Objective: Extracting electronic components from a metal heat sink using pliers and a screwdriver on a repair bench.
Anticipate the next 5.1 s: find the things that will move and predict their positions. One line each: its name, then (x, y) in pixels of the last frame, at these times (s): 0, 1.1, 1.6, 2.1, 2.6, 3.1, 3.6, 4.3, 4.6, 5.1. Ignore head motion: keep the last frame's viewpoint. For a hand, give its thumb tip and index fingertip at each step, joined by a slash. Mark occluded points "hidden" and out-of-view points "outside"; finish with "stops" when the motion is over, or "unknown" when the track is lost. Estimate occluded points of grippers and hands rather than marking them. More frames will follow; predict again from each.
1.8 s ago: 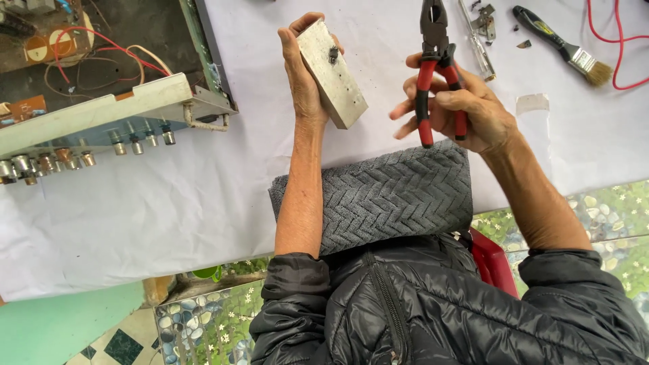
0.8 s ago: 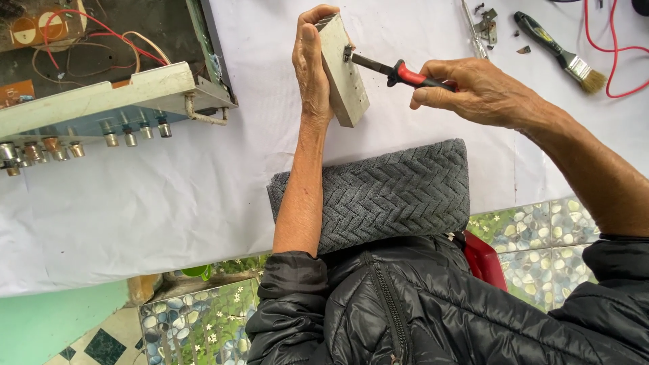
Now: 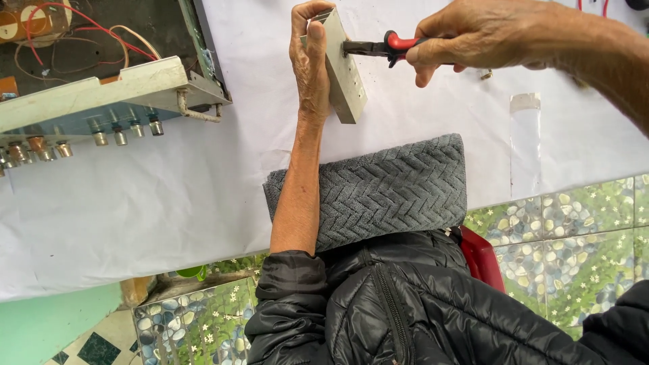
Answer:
aluminium heat sink: (343, 67) (339, 71) (340, 73) (333, 71) (328, 64) (335, 53) (332, 62) (331, 62) (346, 57) (358, 57)
red and black pliers: (400, 47) (399, 51) (398, 46) (397, 42) (416, 67) (389, 100) (367, 125) (363, 120) (386, 107) (404, 97)
left hand: (316, 26)/(329, 14) (307, 25)/(331, 7) (294, 22)/outside (283, 17)/(333, 17) (281, 21)/(322, 6) (285, 32)/outside (278, 29)/(333, 7) (276, 23)/(336, 11) (298, 34)/(354, 5) (330, 50)/(373, 12)
right hand: (409, 57)/(420, 85) (440, 65)/(419, 55) unknown

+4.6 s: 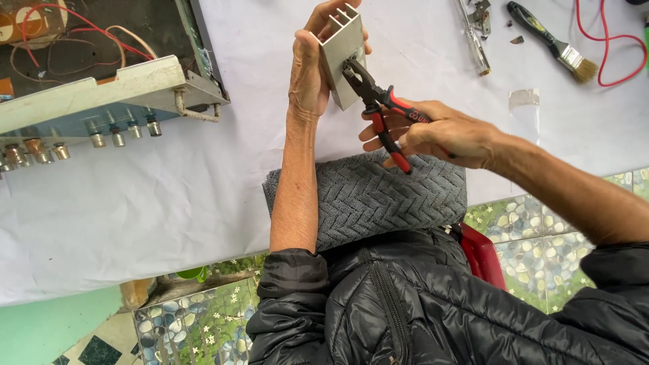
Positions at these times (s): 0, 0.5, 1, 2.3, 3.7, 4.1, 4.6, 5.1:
aluminium heat sink: (344, 57) (356, 57) (365, 56) (354, 54) (338, 40) (360, 36) (360, 34) (355, 31)
red and black pliers: (385, 106) (402, 97) (416, 93) (417, 47) (403, 17) (399, 8) (412, 23) (412, 23)
left hand: (296, 35)/(352, 5) (329, 50)/(370, 11) (350, 50)/(374, 11) (331, 29)/(348, 14) (297, 25)/outside (335, 24)/(312, 1) (338, 20)/outside (331, 22)/outside
right hand: (401, 145)/(366, 119) (418, 126)/(388, 118) (425, 114)/(408, 118) (438, 40)/(428, 18) (387, 47)/(411, 6) (386, 42)/outside (484, 42)/(499, 23) (469, 59)/(476, 40)

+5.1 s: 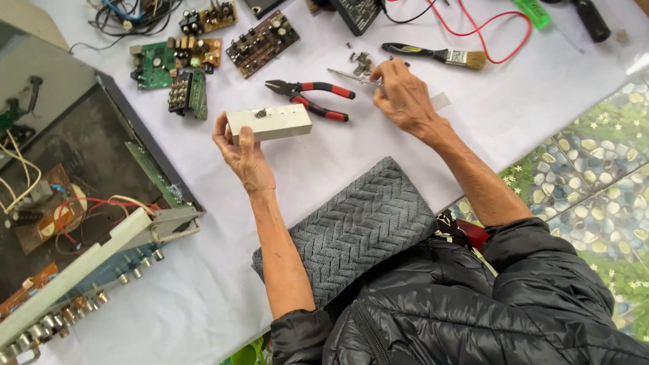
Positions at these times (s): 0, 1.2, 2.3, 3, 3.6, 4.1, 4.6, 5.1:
aluminium heat sink: (269, 123) (249, 119) (244, 116) (197, 250) (203, 307) (198, 301) stops
red and black pliers: (309, 97) (448, 33) (500, 58) stops
clear-handled screwdriver: (363, 80) (497, 28) (553, 56) hidden hidden hidden hidden hidden
folded grey towel: (347, 233) (347, 233) (347, 233) (332, 249) (310, 206) (308, 192) (302, 168) (260, 110)
left hand: (244, 128)/(223, 117) (217, 137)/(206, 126) (215, 140)/(206, 131) (177, 302)/(137, 284) (193, 343)/(160, 344) (276, 279)/(245, 258) (279, 215)/(275, 202) (254, 125)/(244, 124)
right hand: (379, 93)/(375, 79) (480, 42)/(490, 44) (441, 143)/(432, 130) (378, 209)/(366, 186) (344, 166)/(335, 145) (364, 209)/(329, 160) (346, 156)/(325, 152) (278, 104)/(267, 96)

